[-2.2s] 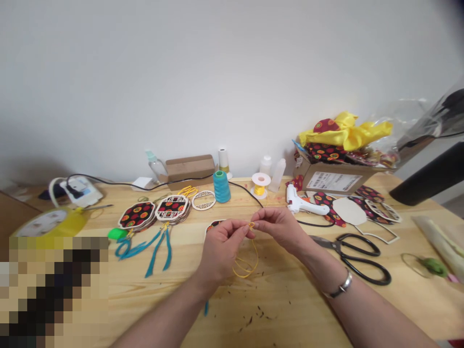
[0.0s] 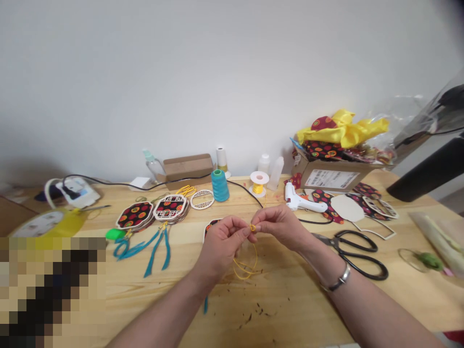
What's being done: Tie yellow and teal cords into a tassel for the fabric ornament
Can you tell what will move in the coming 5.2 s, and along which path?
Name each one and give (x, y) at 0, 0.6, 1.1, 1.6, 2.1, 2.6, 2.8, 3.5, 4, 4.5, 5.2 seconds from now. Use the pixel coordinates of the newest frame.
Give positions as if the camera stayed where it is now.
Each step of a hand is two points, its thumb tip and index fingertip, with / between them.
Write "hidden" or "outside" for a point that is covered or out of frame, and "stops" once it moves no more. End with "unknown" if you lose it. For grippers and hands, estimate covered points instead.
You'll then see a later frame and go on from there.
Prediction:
yellow knotted cord: (253, 229) (254, 229) (252, 225) (250, 224) (251, 225) (252, 226) (251, 226) (249, 223) stops

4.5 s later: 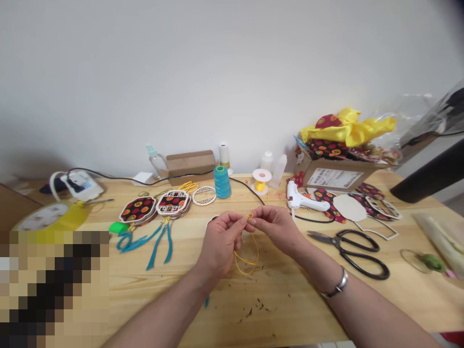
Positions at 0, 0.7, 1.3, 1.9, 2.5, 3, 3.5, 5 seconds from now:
right hand: (247, 220)/(249, 223) (249, 219)/(249, 221) (252, 218)/(251, 221) (247, 223)/(245, 227) (251, 221)/(248, 227) (252, 218)/(250, 219) (251, 217)/(251, 208) (253, 217)/(249, 220)

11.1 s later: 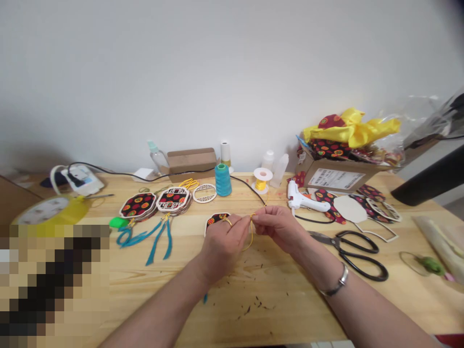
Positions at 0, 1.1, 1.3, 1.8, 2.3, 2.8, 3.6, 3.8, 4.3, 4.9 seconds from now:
right hand: (252, 218)/(256, 223) (251, 215)/(252, 213) (252, 215)/(252, 214) (253, 216)/(253, 220) (255, 217)/(254, 223) (256, 216)/(255, 221) (255, 216)/(253, 221) (255, 216)/(253, 221) (258, 213)/(255, 218) (258, 212)/(255, 217)

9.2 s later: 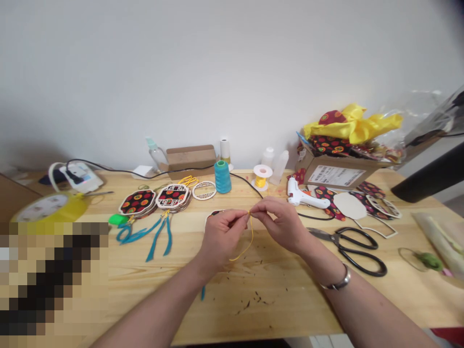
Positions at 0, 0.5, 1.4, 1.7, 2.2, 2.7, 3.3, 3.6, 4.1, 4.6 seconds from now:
left hand: (249, 217)/(254, 220) (248, 218)/(254, 220) (249, 217)/(253, 222) (248, 217)/(252, 222) (251, 214)/(251, 226) (250, 215)/(251, 226) (249, 213)/(250, 222) (250, 214)/(251, 223) (251, 215)/(252, 227) (252, 215)/(252, 230)

